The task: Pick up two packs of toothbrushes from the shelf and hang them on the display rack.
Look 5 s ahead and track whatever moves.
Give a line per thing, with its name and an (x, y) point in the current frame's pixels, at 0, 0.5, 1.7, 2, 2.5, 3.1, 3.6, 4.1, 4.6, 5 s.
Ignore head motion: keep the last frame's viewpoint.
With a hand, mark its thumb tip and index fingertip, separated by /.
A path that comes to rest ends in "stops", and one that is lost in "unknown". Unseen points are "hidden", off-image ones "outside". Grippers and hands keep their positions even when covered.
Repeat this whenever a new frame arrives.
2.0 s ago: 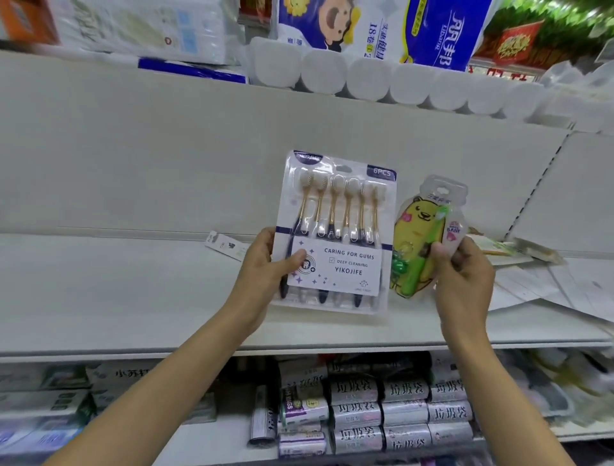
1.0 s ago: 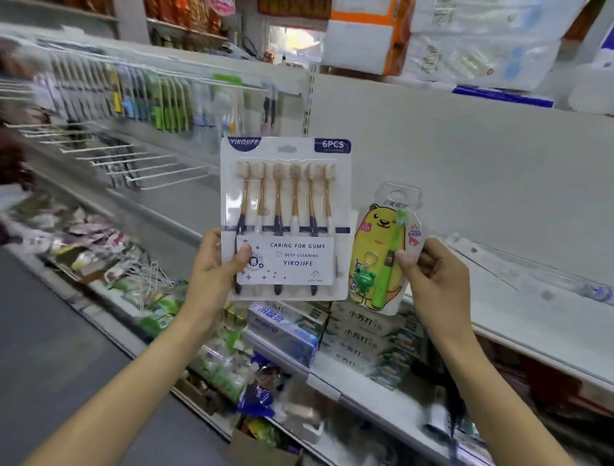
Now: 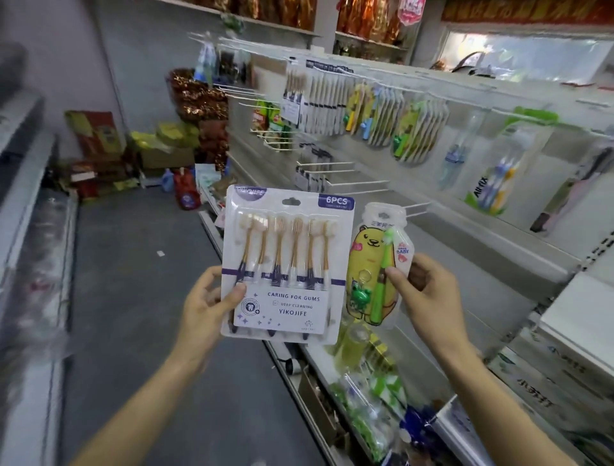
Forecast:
white six-pack of toothbrushes: (286, 265) (262, 194) (299, 164) (308, 164) (313, 165) (303, 171) (285, 163) (259, 165) (257, 164) (261, 160)
green children's toothbrush in bear pack: (377, 266) (322, 199) (365, 121) (375, 122) (401, 126) stops
left hand: (244, 286)/(241, 274) (238, 212)/(228, 210) (275, 166)/(279, 165) (282, 167)/(288, 165) (288, 163)/(296, 171) (279, 169)/(287, 180) (271, 178)/(274, 175) (246, 180)/(249, 174) (248, 169)/(252, 170) (253, 172)/(253, 162)
right hand: (387, 269)/(384, 260) (323, 197)/(320, 190) (358, 118)/(362, 112) (369, 120)/(371, 112) (402, 124)/(397, 115) (401, 139)/(422, 125) (309, 143)/(310, 143) (266, 156)/(274, 153) stops

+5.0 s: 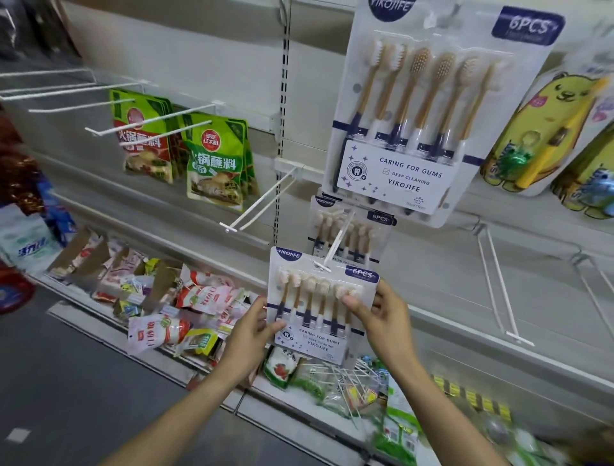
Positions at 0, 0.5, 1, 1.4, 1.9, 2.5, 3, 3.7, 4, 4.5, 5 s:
white six-pack of toothbrushes: (319, 306) (330, 286) (338, 253) (341, 250) (334, 244) stops
left hand: (284, 323)/(280, 304) (301, 298)/(297, 283) (304, 269)/(303, 250) (306, 270)/(296, 243) (364, 329)/(364, 291) outside outside unknown
right hand: (344, 296)/(349, 279) (356, 276)/(364, 263) (369, 238)/(377, 232) (375, 252)/(388, 248) (414, 341)/(420, 308) outside outside unknown

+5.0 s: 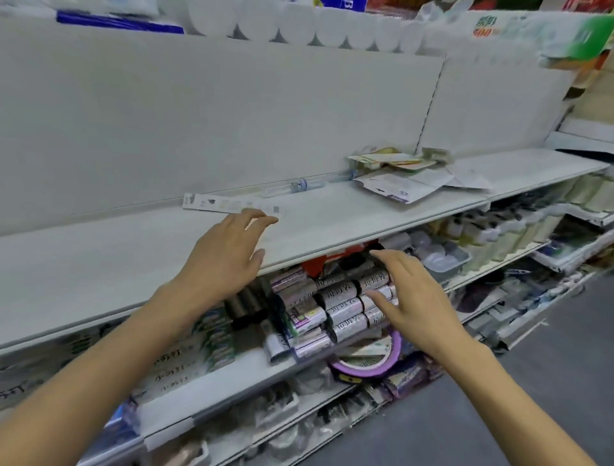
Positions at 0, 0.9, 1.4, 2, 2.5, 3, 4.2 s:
slim pink toothbrush pack: (230, 205) (243, 210) (207, 181) (135, 282) outside hidden hidden
blue toothbrush in clear case: (296, 186) (295, 189) (284, 187) (241, 209) (84, 322) outside hidden
left hand: (262, 249)/(274, 217) (225, 198)/(237, 202) (201, 177)/(211, 177) (120, 261)/(124, 245) outside unknown
right hand: (367, 289)/(374, 250) (298, 186)/(290, 168) (289, 185)/(283, 180) (244, 202)/(233, 197) (72, 328)/(59, 317) outside unknown

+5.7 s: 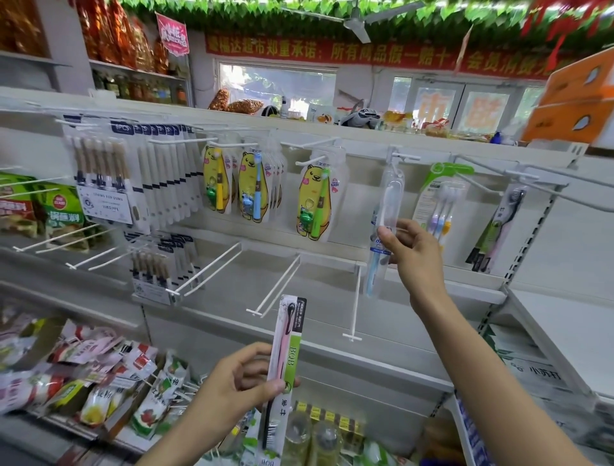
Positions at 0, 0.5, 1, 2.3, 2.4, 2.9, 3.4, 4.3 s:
slim pink toothbrush pack: (282, 377) (289, 368) (317, 335) (570, 296) (574, 291) (573, 264) (540, 249) (501, 226)
blue toothbrush in clear case: (383, 231) (383, 214) stops
left hand: (284, 386)/(283, 361) (291, 387)/(289, 362) (314, 330)/(298, 305) (534, 353)/(529, 342) (551, 354)/(542, 340) (552, 330)/(536, 309) (530, 311)/(517, 292) (485, 275)/(478, 275)
right hand: (382, 227)/(384, 221) (382, 207)/(382, 206) (385, 235)/(396, 218) (598, 292)/(590, 285) (602, 284)/(592, 275) (598, 255)/(598, 250) (557, 239)/(558, 235) (517, 222)/(515, 228)

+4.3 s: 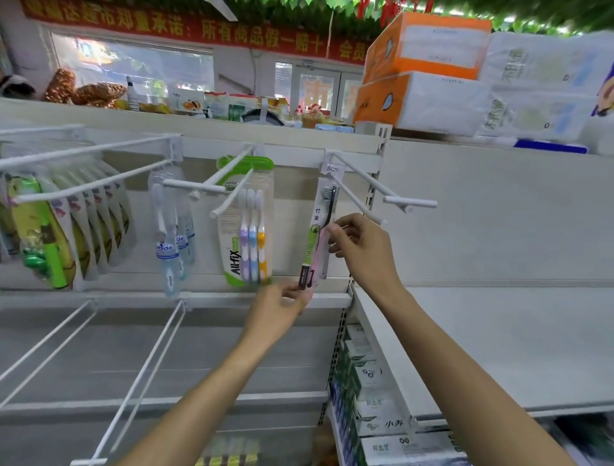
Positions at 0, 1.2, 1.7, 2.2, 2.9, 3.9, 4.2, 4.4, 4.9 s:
left hand: (313, 291)/(309, 290) outside outside outside outside outside outside outside outside
right hand: (331, 224)/(333, 231) outside outside outside outside outside outside outside outside

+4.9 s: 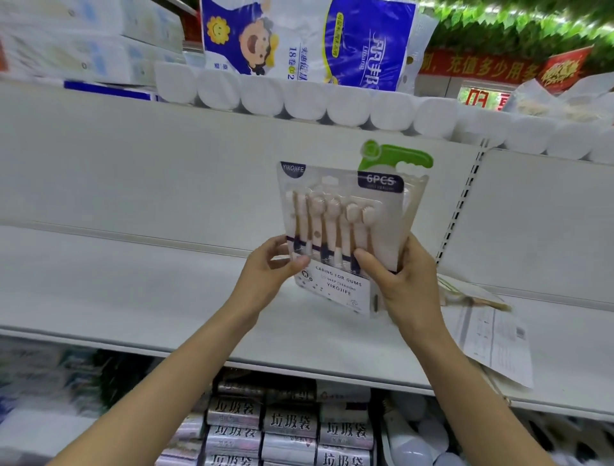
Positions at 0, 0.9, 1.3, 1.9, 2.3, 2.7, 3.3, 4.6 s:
white six-pack of toothbrushes: (338, 238) (5, 247) outside outside outside outside outside outside
green All-fix toothbrush three-pack: (401, 192) (155, 246) outside outside outside outside outside outside
left hand: (308, 258)/(299, 237) outside outside unknown
right hand: (357, 250)/(370, 233) (131, 252)/(133, 241) outside outside outside outside outside outside

